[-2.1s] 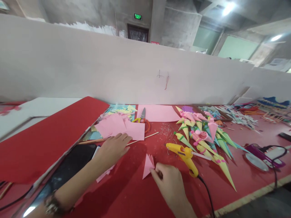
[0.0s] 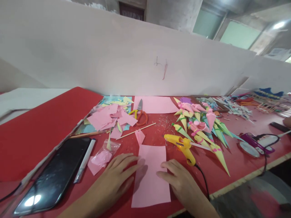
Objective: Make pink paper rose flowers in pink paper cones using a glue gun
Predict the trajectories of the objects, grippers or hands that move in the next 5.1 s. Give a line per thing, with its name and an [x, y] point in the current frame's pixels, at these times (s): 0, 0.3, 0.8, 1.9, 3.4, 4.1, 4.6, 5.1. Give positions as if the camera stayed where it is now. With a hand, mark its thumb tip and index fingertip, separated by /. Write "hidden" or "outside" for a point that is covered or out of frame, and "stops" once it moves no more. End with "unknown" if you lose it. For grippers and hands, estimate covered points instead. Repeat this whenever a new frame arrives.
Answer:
pink paper sheet: [151, 176] [151, 174] [146, 172] [143, 167] [142, 168] [149, 162] stops
left hand: [128, 177]/[142, 165] [135, 189]/[145, 159] [135, 184]/[144, 157] [140, 184]/[142, 155] [132, 196]/[145, 167] [133, 195]/[145, 166] [131, 197]/[145, 168] [128, 197]/[144, 168]
right hand: [165, 172]/[154, 175] [167, 179]/[158, 180] [150, 167]/[154, 172] [146, 157]/[150, 161] [145, 160]/[143, 157] [157, 186]/[151, 176] [169, 168]/[163, 161] [168, 168]/[164, 159]

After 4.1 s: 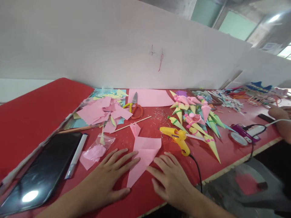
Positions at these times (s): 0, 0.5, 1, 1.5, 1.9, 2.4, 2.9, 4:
pink paper sheet: [144, 156] [145, 155] [145, 155] [143, 155] [142, 158] [144, 160] [150, 184] [140, 177]
left hand: [129, 188]/[141, 159] [127, 190]/[141, 161] [124, 189]/[140, 161] [122, 190]/[142, 162] [130, 174]/[140, 153] [136, 173]/[142, 161] [132, 170]/[133, 177] [126, 188]/[136, 186]
right hand: [153, 177]/[146, 169] [164, 160]/[159, 153] [164, 160]/[159, 151] [160, 161]/[152, 147] [156, 167]/[146, 152] [155, 169]/[147, 151] [156, 179]/[148, 160] [148, 189]/[144, 183]

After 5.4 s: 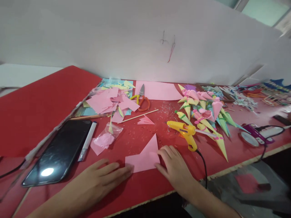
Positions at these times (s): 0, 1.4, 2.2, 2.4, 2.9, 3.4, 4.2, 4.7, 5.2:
pink paper sheet: [146, 158] [146, 157] [137, 154] [150, 158] [153, 156] [153, 158] [151, 160] [153, 160] [151, 156]
pink paper strip: hidden hidden hidden hidden [160, 155] [158, 153] [161, 154] [172, 154] [173, 151]
left hand: [111, 175]/[135, 172] [108, 184]/[128, 176] [120, 161]/[133, 153] [132, 160]/[144, 153] [139, 156]/[146, 145] [139, 157]/[146, 147] [138, 157]/[147, 147] [138, 156]/[147, 144] [140, 150]/[146, 143]
right hand: [156, 160]/[157, 158] [168, 164]/[164, 166] [151, 150]/[144, 153] [156, 146]/[146, 150] [159, 147]/[154, 148] [160, 148]/[153, 150] [164, 154]/[157, 154] [178, 155]/[169, 156] [176, 153]/[166, 154]

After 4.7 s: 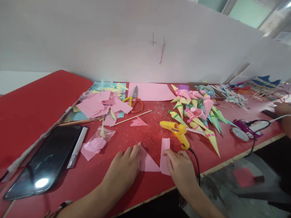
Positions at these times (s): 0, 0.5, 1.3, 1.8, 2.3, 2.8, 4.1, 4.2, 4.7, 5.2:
pink paper sheet: [147, 162] [144, 158] [133, 151] [136, 174] [137, 168] [135, 158] [133, 158] stops
pink paper strip: [165, 155] [164, 152] [102, 96] [102, 96] hidden hidden hidden hidden hidden hidden
left hand: [131, 160]/[141, 146] [133, 154]/[140, 145] [102, 100]/[99, 89] [121, 164]/[143, 167] [129, 180]/[135, 176] [122, 165]/[123, 172] [117, 164]/[127, 158] [116, 166]/[127, 156] [110, 169]/[127, 157] [111, 170]/[127, 157]
right hand: [171, 155]/[163, 158] [168, 154]/[159, 155] [146, 158]/[139, 141] [149, 162]/[136, 162] [148, 178]/[138, 170] [147, 161]/[144, 168] [148, 153]/[146, 155] [148, 153]/[146, 155] [128, 173]/[119, 169] [134, 181]/[130, 170]

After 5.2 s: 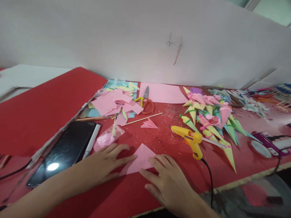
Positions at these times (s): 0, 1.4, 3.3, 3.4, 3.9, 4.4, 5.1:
pink paper sheet: [141, 159] [151, 166] [135, 152] [135, 152] [143, 158] [135, 163] [141, 145]
left hand: [121, 168]/[137, 157] [143, 165]/[149, 165] [140, 163]/[144, 157] [142, 170]/[142, 155] [129, 158]/[132, 162] [117, 167]/[121, 171] [142, 149]/[135, 166]
right hand: [144, 184]/[140, 172] [154, 167]/[152, 172] [140, 168]/[142, 153] [141, 167]/[142, 154] [163, 151]/[163, 138] [156, 161]/[152, 163] [149, 160]/[152, 151]

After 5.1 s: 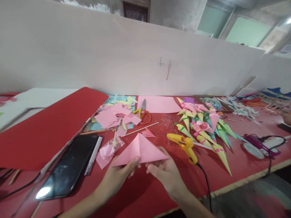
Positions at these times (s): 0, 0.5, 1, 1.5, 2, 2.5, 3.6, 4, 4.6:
pink paper sheet: [140, 152] [147, 151] [148, 154] [143, 159] [143, 159] [142, 159] [142, 161] [143, 166] [141, 162]
left hand: [141, 156]/[135, 172] [141, 158]/[139, 170] [140, 164]/[141, 168] [144, 168]/[146, 166] [144, 161]/[143, 165] [144, 157]/[142, 165] [147, 163]/[139, 175] [150, 166]/[140, 185] [152, 171]/[144, 182]
right hand: [147, 164]/[150, 157] [151, 158]/[151, 164] [146, 162]/[144, 161] [146, 169]/[137, 166] [147, 163]/[145, 164] [150, 157]/[148, 151] [150, 165]/[150, 162] [152, 172]/[149, 161] [153, 160]/[149, 158]

